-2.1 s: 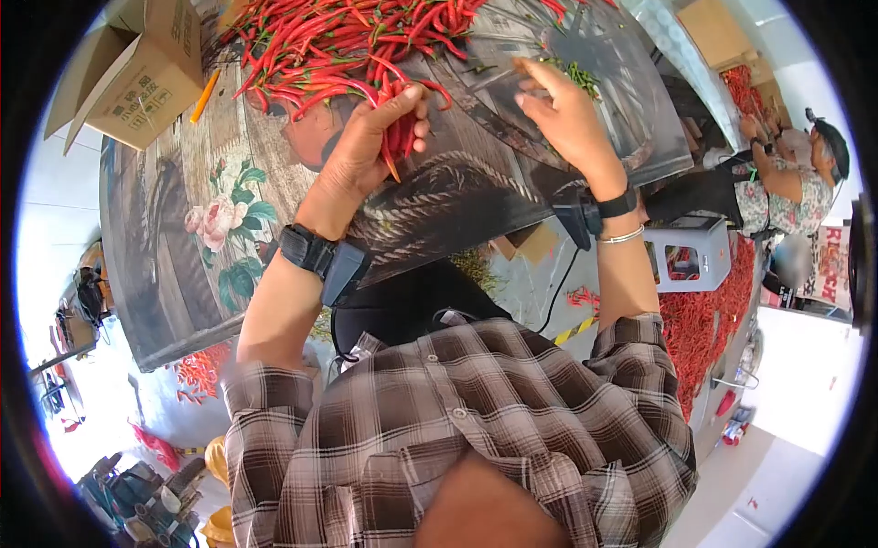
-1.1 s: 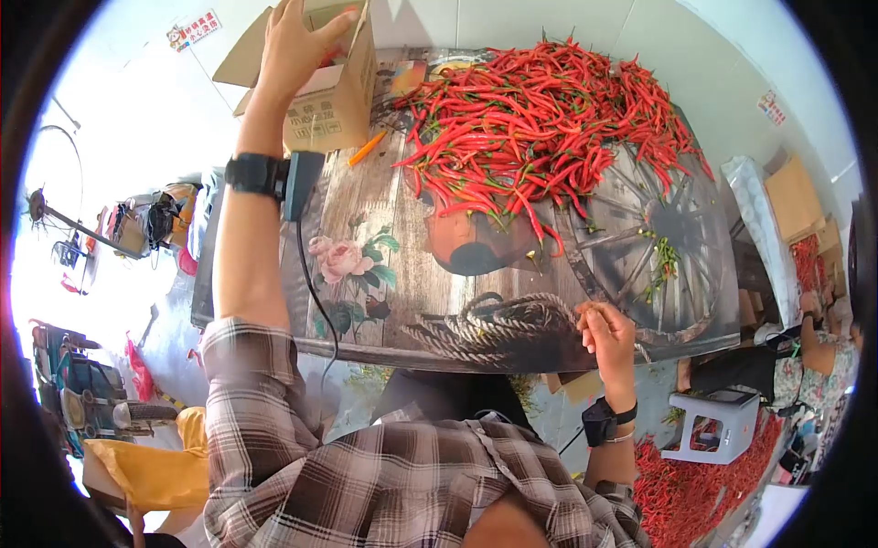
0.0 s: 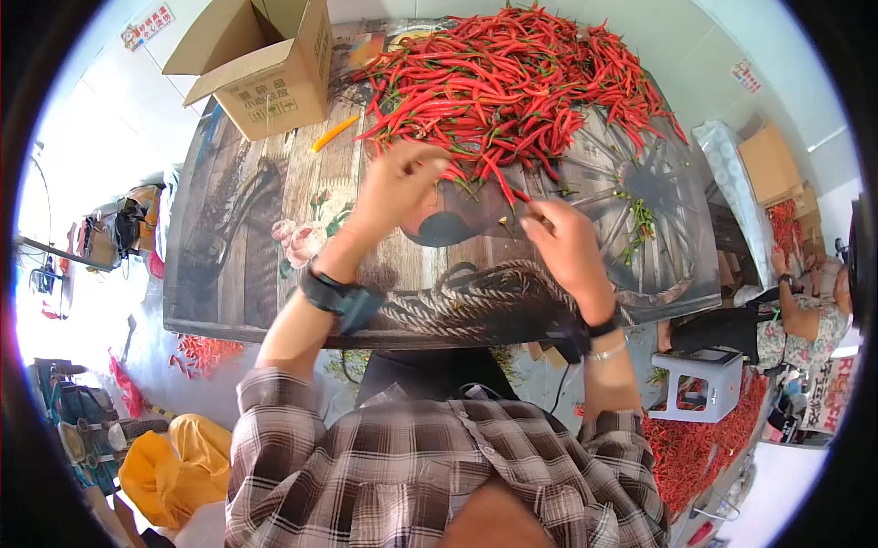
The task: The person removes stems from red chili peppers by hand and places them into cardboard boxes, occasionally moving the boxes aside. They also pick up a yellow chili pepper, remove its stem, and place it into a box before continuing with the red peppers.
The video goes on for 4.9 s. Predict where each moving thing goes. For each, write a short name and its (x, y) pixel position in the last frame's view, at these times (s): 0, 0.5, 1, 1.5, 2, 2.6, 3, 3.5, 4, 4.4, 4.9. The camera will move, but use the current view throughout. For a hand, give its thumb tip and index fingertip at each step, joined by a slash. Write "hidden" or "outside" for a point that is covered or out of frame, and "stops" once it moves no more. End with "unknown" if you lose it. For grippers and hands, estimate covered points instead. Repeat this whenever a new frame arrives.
few red chili peppers: (501, 184) (479, 195) (475, 210) (450, 205) (447, 195) (474, 204) (473, 197) (462, 210) (480, 179) hidden hidden
left hand: (441, 162)/(441, 154) (482, 193)/(482, 203) (478, 197)/(481, 220) (452, 182)/(464, 201) (467, 190)/(473, 189) (493, 223)/(494, 226) (489, 214)/(492, 219) (479, 210)/(483, 216) (486, 200)/(478, 174) (481, 267)/(468, 203) (405, 324)/(376, 272)
right hand: (528, 223)/(535, 213) (505, 221)/(512, 216) (491, 244)/(486, 243) (541, 200)/(544, 189) (522, 190)/(523, 181) (490, 204)/(493, 198) (496, 185)/(497, 191) (563, 161)/(551, 161) (522, 211)/(524, 181) (490, 225)/(462, 213) (537, 233)/(519, 229)

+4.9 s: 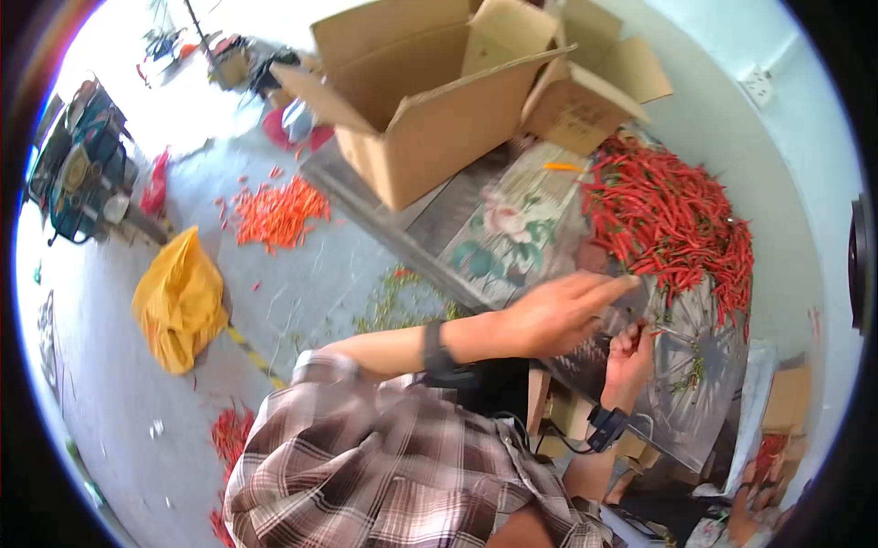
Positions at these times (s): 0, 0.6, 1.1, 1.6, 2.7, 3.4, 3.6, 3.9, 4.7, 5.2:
large plain cardboard box: (432, 103) (433, 67) (465, 84) (494, 102) (484, 108) stops
handful of red chili peppers: hidden hidden hidden (669, 398) (678, 400) (661, 321) (659, 308) (651, 284) (640, 267) (637, 274)
left hand: (594, 324)/(632, 279) (433, 162)/(446, 131) (417, 151)/(414, 127) (434, 125)/(411, 75) (671, 349)/(669, 352) (664, 305)/(672, 320) (660, 298)/(666, 314) (649, 282)/(650, 294) (640, 271)/(644, 277) (648, 287)/(649, 284)
right hand: (657, 329)/(646, 320) (649, 325)/(637, 325) (644, 328)/(636, 337) (668, 389)/(659, 390) (696, 402)/(687, 385) (697, 345)/(705, 335) (699, 341)/(702, 332) (704, 348)/(704, 342) (671, 304)/(677, 304) (651, 308)/(657, 291)

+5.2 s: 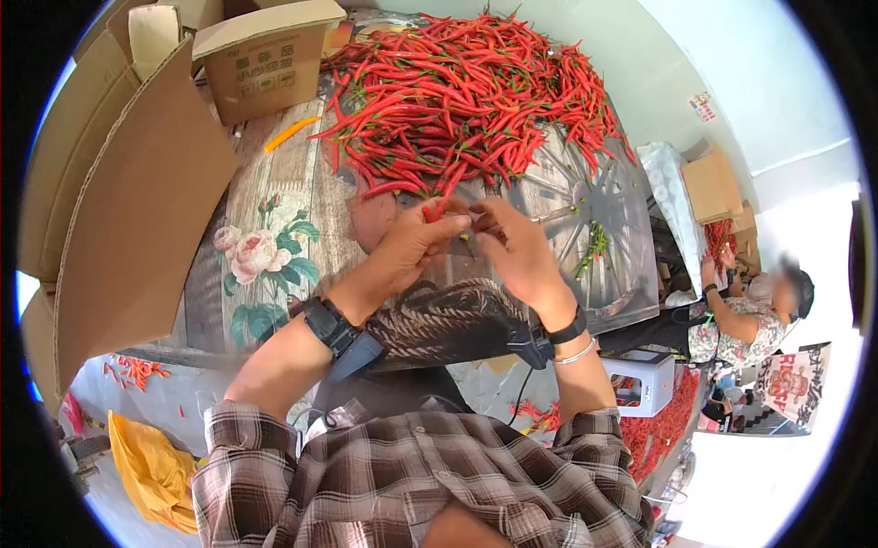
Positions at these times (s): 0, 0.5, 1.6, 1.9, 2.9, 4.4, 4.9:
handful of red chili peppers: (439, 208) (435, 205) (407, 200) (415, 198) (438, 208) (444, 217) (448, 220)
left hand: (463, 217)/(465, 207) (464, 213)/(457, 209) (420, 196)/(421, 191) (434, 203)/(431, 195) (465, 218)/(463, 213) (472, 231)/(468, 223) (449, 203)/(454, 222)
right hand: (483, 236)/(481, 211) (474, 223)/(478, 207) (480, 206)/(494, 198) (493, 205)/(509, 195) (464, 233)/(460, 234) (472, 238)/(471, 245) (465, 267)/(453, 264)

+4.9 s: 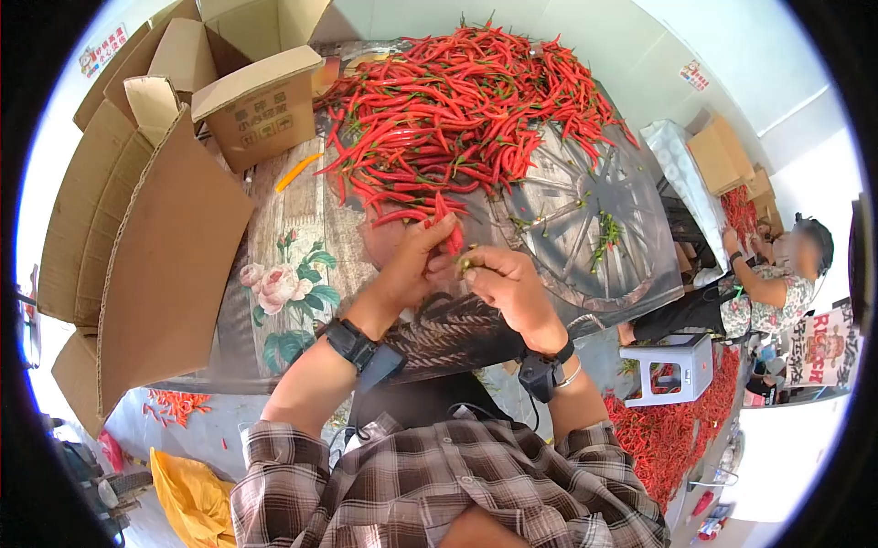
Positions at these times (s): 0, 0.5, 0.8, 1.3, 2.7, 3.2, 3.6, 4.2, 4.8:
handful of red chili peppers: (450, 233) (348, 203) (353, 213) (388, 223) (396, 229) (418, 234) (328, 203) (351, 218) (394, 214)
orange-red chili pepper: hidden hidden hidden hidden hidden (442, 239) (302, 184) (262, 185) (262, 185)
left hand: (448, 217)/(456, 233) (337, 169)/(353, 182) (352, 181)/(362, 180) (393, 192)/(402, 198) (398, 196)/(415, 192) (445, 235)/(440, 249) (309, 168)/(324, 171) (350, 177)/(360, 181) (416, 208)/(416, 209)
right hand: (470, 274)/(459, 272) (561, 210)/(561, 198) (445, 208)/(437, 192) (485, 190)/(485, 189) (457, 206)/(462, 193) (459, 213)/(463, 207) (515, 206)/(511, 191) (424, 218)/(425, 208) (435, 236)/(436, 208)

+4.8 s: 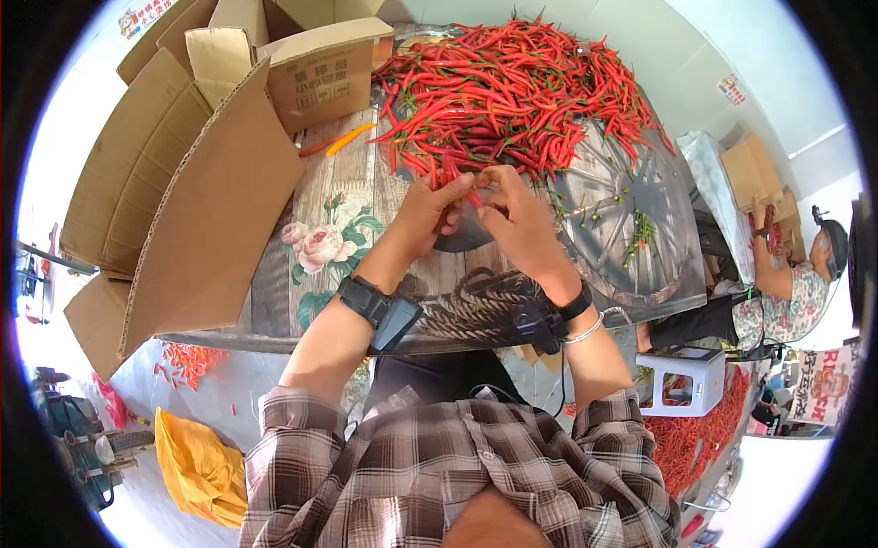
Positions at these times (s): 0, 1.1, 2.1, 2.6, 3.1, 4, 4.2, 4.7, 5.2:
printed cardboard box: (324, 68) (324, 68) (324, 68) (324, 68) (324, 68) (324, 68) (324, 68) (316, 28) (299, 34)
large plain cardboard box: (181, 199) (181, 199) (181, 199) (210, 204) (208, 204) (454, 174) (558, 168) (628, 188) (640, 182)
handful of red chili peppers: (447, 185) (436, 192) (412, 308) (192, 315) (175, 318) (183, 512) (44, 288) (287, 96) (242, 125)
left hand: (469, 181)/(468, 183) (452, 167)/(454, 172) (412, 268)/(411, 229) (194, 313)/(174, 298) (192, 309)/(175, 300) outside (97, 300)/(109, 262) (272, 104)/(281, 83) (246, 124)/(248, 102)
right hand: (487, 209)/(490, 182) (502, 178)/(507, 159) (527, 207)/(526, 196) (533, 207)/(525, 201) (479, 182)/(482, 153) (674, 185)/(640, 154) (740, 228)/(720, 193) (727, 291)/(750, 263) (735, 288)/(754, 263)

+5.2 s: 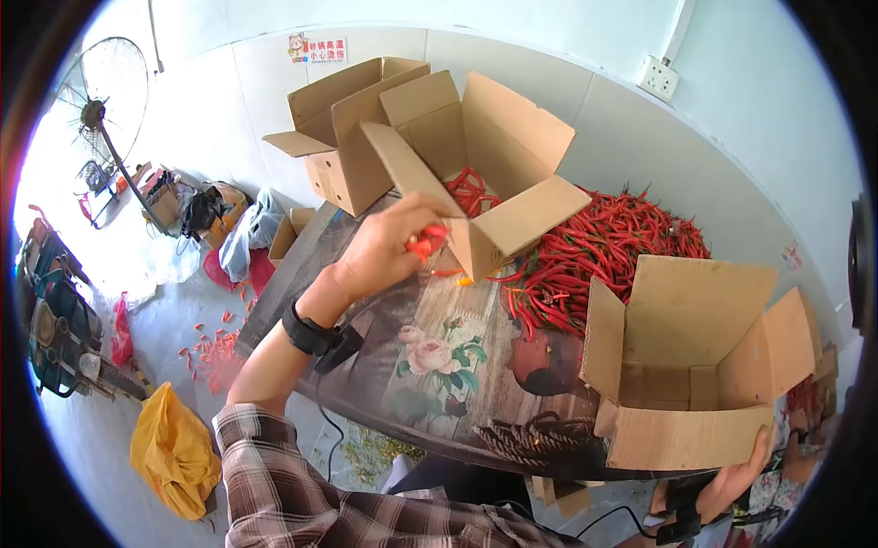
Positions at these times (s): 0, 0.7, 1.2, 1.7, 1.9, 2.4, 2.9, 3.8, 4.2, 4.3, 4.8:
printed cardboard box: (473, 171) (493, 187) stops
large plain cardboard box: (693, 363) (695, 366) (691, 369) (687, 385) (702, 422) (684, 433) (444, 514) (243, 499) (243, 464) (260, 464) (317, 411)
cardboard box with vent holes: (350, 134) (350, 134) (368, 140) (352, 186) (350, 210) (332, 246) stops
left hand: (428, 243)/(438, 227) (490, 129)/(483, 104) (356, 134)/(345, 139) (307, 182)/(295, 179) (303, 205)/(293, 196) (417, 372)/(403, 292) (279, 519)/(293, 428) (175, 493)/(185, 487) (218, 492)/(221, 495) (241, 487)/(235, 484) (307, 440)/(310, 439)
right hand: (746, 448)/(766, 427) (742, 453)/(768, 428) (736, 456)/(760, 432) (768, 455)/(773, 440) (775, 488)/(779, 473) (761, 492)/(761, 475) (672, 459)/(664, 430) (280, 502)/(272, 485) (396, 456)/(385, 437) (456, 438)/(446, 423) (517, 435)/(514, 426)

